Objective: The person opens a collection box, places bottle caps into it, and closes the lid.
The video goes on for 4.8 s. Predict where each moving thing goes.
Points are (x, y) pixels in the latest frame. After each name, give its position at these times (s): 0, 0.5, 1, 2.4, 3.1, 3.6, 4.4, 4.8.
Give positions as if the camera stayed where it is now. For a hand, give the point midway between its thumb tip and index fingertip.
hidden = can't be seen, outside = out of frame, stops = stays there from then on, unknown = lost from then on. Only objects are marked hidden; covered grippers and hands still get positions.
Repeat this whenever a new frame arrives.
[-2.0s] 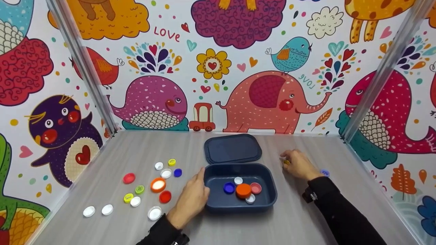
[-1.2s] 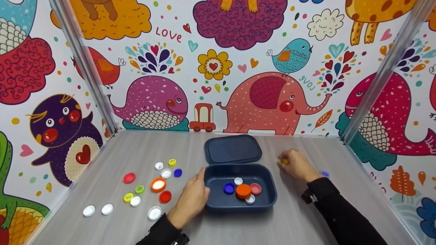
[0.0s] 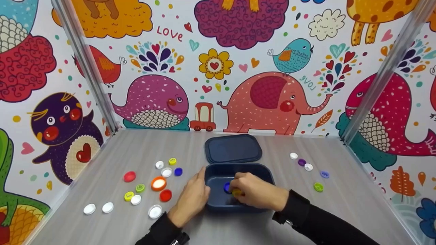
small yellow bottle cap: (236, 193) (231, 202) stops
white bottle cap: (294, 156) (294, 156) (294, 156) (293, 156) (293, 158) (294, 158) (283, 156) (274, 162)
right hand: (232, 197) (231, 197) (236, 187) (289, 157) (289, 163) (289, 163) (279, 159) (269, 167)

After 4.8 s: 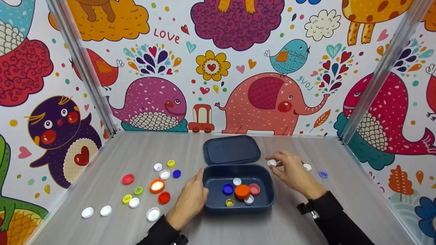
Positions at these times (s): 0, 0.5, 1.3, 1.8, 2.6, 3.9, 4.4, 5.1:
white bottle cap: (272, 163) (264, 181) (260, 199) stops
light blue bottle cap: (323, 174) (323, 174) (323, 174) (323, 174) hidden (314, 170) (299, 167) (264, 169)
right hand: (267, 168) (260, 188) (257, 194) (267, 177) (307, 171) (311, 174) (293, 171) (260, 173)

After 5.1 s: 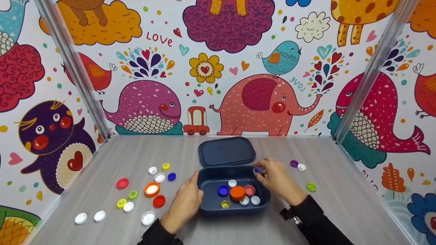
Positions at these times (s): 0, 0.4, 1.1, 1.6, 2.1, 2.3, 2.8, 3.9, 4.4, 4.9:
light blue bottle cap: (258, 170) (254, 171) (249, 182) stops
white bottle cap: (302, 167) (302, 167) (302, 167) (302, 167) (302, 167) (302, 167) (302, 167) (298, 164) (290, 161) (279, 160)
right hand: (254, 174) (251, 174) (251, 176) (255, 171) (272, 164) (280, 163) (295, 167) (297, 167) (288, 163) (276, 164)

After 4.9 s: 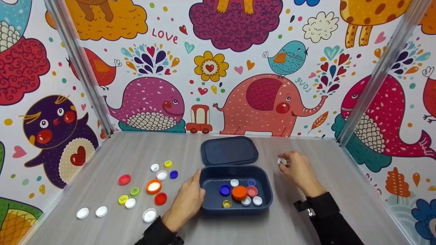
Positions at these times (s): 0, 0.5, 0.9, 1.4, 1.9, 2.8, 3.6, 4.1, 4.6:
white bottle cap: (282, 161) (267, 165) (259, 173) (253, 178) stops
right hand: (279, 165) (264, 170) (256, 177) (250, 183) (251, 182) (267, 168) (290, 164) (293, 166) (293, 169)

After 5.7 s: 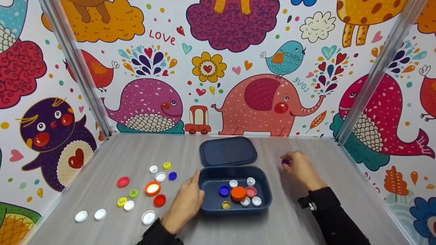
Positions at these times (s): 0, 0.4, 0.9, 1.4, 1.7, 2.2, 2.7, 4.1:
purple bottle cap: (285, 162) (274, 162) (261, 173) (260, 180) (260, 181) (258, 188) stops
right hand: (281, 165) (270, 167) (257, 179) (255, 184) (255, 184) (258, 180) (276, 178) (311, 193)

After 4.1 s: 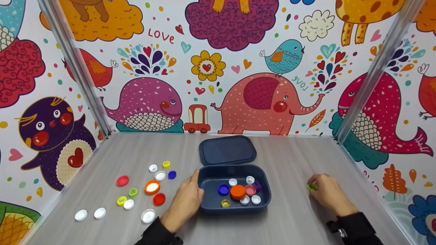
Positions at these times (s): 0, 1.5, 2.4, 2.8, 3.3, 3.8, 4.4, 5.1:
lime green bottle cap: (313, 186) (249, 170) (239, 181) stops
left hand: (199, 182) (199, 182) (199, 182) (199, 182) (200, 182) (199, 182) (174, 180) (108, 212)
right hand: (310, 191) (248, 175) (243, 178) (247, 177) (261, 176) (262, 185) stops

